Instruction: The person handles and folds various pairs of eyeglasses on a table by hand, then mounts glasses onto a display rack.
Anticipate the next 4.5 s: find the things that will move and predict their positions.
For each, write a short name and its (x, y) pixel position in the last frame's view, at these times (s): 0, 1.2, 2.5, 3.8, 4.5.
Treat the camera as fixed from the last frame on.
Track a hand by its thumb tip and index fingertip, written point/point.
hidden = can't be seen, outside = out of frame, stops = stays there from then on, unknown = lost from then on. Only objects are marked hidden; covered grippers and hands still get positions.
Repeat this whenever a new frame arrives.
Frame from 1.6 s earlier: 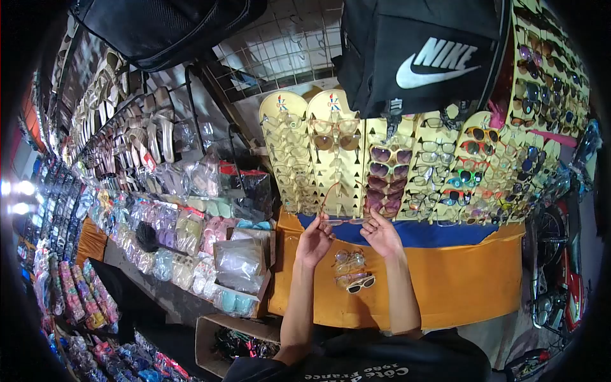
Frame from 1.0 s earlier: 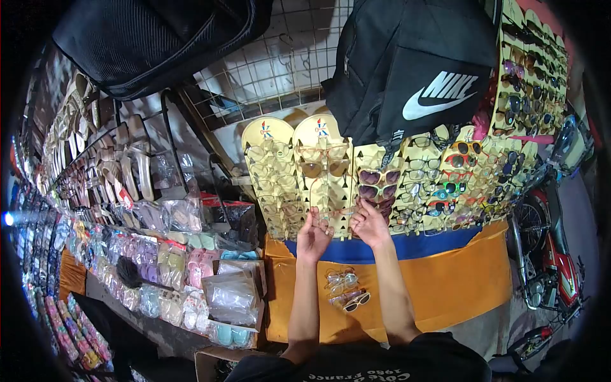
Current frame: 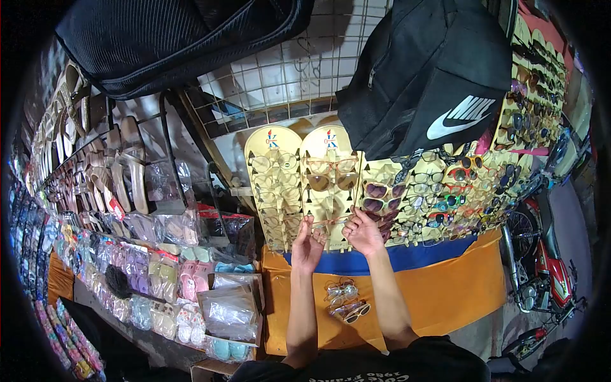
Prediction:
peach-framed clear eyeglasses: (331, 223) (335, 216) (331, 196) stops
white-framed dark sunglasses: (356, 313) (356, 313) (356, 313) (356, 319) (349, 328)
left hand: (303, 224)/(306, 218) (315, 216)/(317, 212) (307, 192)/(314, 192) (317, 313)/(317, 314) (336, 333)/(332, 331)
right hand: (357, 208)/(354, 210) (364, 208)/(356, 204) (349, 193)/(349, 192) (359, 316)/(359, 308) (360, 333)/(362, 329)

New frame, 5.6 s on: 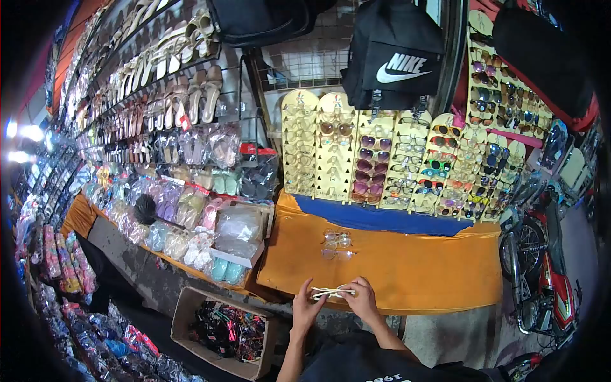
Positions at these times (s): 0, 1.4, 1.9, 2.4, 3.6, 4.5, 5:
white-framed dark sunglasses: (330, 292) (364, 287) (357, 250) (329, 192) (331, 151) stops
left hand: (326, 297)/(314, 280) (340, 282)/(346, 278) (332, 256)/(335, 250) (310, 193)/(313, 187) (318, 148)/(322, 147) (315, 184)/(318, 185) (297, 271)/(300, 272)
right hand: (341, 293)/(344, 289) (379, 273)/(374, 274) (377, 243)/(372, 244) (351, 193)/(347, 191) (350, 150)/(347, 150) (355, 192)/(352, 195) (343, 258)/(348, 254)

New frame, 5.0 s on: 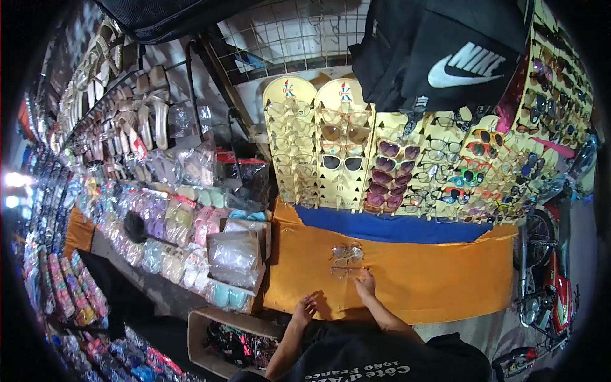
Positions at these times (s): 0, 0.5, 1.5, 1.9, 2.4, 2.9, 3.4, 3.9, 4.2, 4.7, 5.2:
pink translucent eyeglasses: (347, 271) (352, 273) (337, 330) (318, 348) (314, 345) (324, 349) (317, 352) (323, 347) (334, 338) (337, 268) (343, 208)
left hand: (305, 296)/(308, 295) (316, 308)/(317, 306) (320, 331)/(322, 330) (310, 356)/(308, 352) (301, 353)/(289, 339) (311, 361)/(314, 358) (287, 355)/(294, 357) (292, 352)/(295, 348) (305, 350)/(309, 333) (314, 280)/(313, 260) (322, 207)/(323, 196)
right hand: (354, 278)/(359, 272) (362, 285)/(365, 283) (353, 342)/(351, 337) (328, 358)/(331, 352) (329, 350)/(331, 344) (338, 346)/(335, 346) (340, 348)/(334, 348) (349, 346)/(342, 343) (365, 342)/(358, 333) (369, 269)/(364, 256) (375, 203)/(371, 195)

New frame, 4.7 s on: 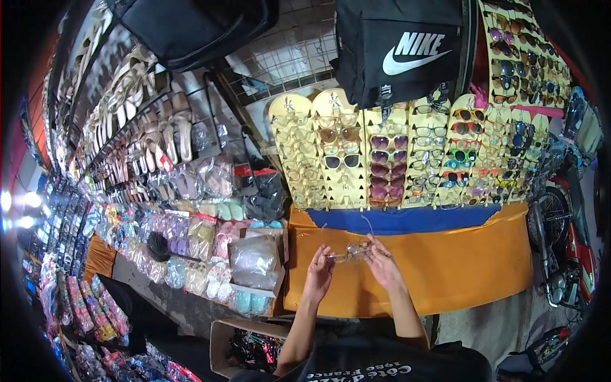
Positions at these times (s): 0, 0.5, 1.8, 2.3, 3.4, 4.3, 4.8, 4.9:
pink translucent eyeglasses: (347, 254) (347, 197) (337, 186) (338, 183) (341, 176) stops
left hand: (325, 260)/(324, 246) (327, 198)/(328, 191) (317, 187)/(322, 183) (318, 187)/(322, 183) (326, 180)/(327, 179) (322, 238)/(324, 240) (318, 272)/(319, 271) (315, 274)/(317, 273)
right hand: (375, 247)/(369, 237) (374, 190)/(370, 184) (360, 189)/(357, 184) (358, 182)/(358, 177) (359, 171)/(360, 169) (358, 230)/(362, 224) (366, 258)/(365, 257) (369, 261)/(368, 261)

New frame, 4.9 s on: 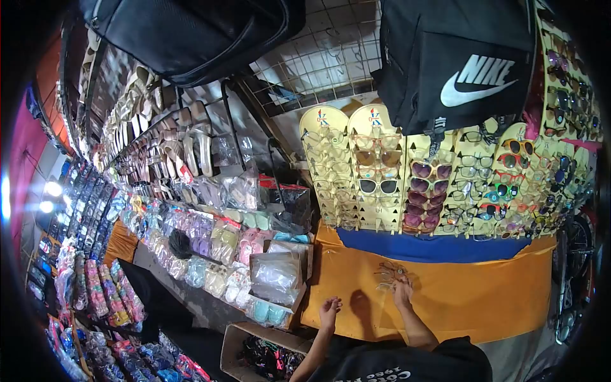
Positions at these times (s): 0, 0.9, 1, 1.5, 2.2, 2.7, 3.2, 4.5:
pale clear-framed eyeglasses: (390, 281) (399, 303) (399, 310) (405, 338) (420, 336) (421, 338) (420, 340) (400, 326)
thin gold wire eyeglasses: (391, 274) (409, 281) stops
left hand: (336, 299)/(338, 298) (326, 341)/(330, 339) (328, 342)/(332, 339) (397, 328)/(400, 323) (407, 330)/(405, 330) (407, 329)/(402, 331) (405, 328)/(401, 328) (373, 328)/(365, 318)
right hand: (393, 288)/(392, 288) (406, 300)/(407, 299) (404, 307)/(405, 306) (409, 341)/(408, 334) (428, 332)/(430, 326) (428, 334)/(429, 328) (426, 335)/(432, 332) (422, 312)/(421, 315)

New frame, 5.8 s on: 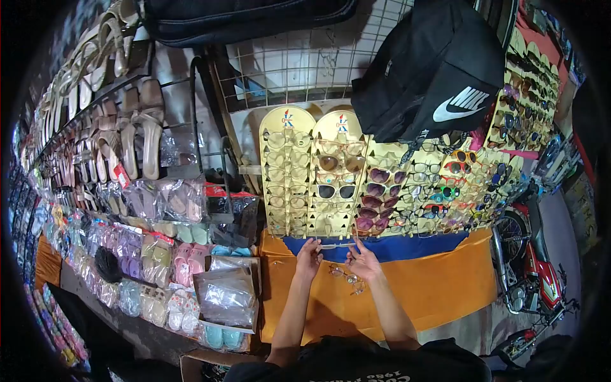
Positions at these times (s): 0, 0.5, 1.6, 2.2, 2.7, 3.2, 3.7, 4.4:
pale clear-framed eyeglasses: (336, 245) (334, 238) (339, 238) (331, 220) stops
thin gold wire eyeglasses: (358, 286) (358, 286) (358, 286) (358, 286) (358, 286) (358, 286) (379, 291) (416, 302)
left hand: (315, 242)/(312, 238) (316, 235)/(311, 232) (320, 237)/(316, 234) (317, 219)/(313, 217) (317, 236)/(312, 234) (301, 323)/(301, 324) (342, 321)/(342, 317) (417, 316)/(416, 313)
right hand: (358, 241)/(354, 239) (357, 235)/(353, 233) (361, 234)/(355, 232) (346, 218)/(348, 217) (348, 237)/(349, 234) (363, 299)/(361, 286) (378, 310)/(380, 296) (430, 319)/(433, 308)

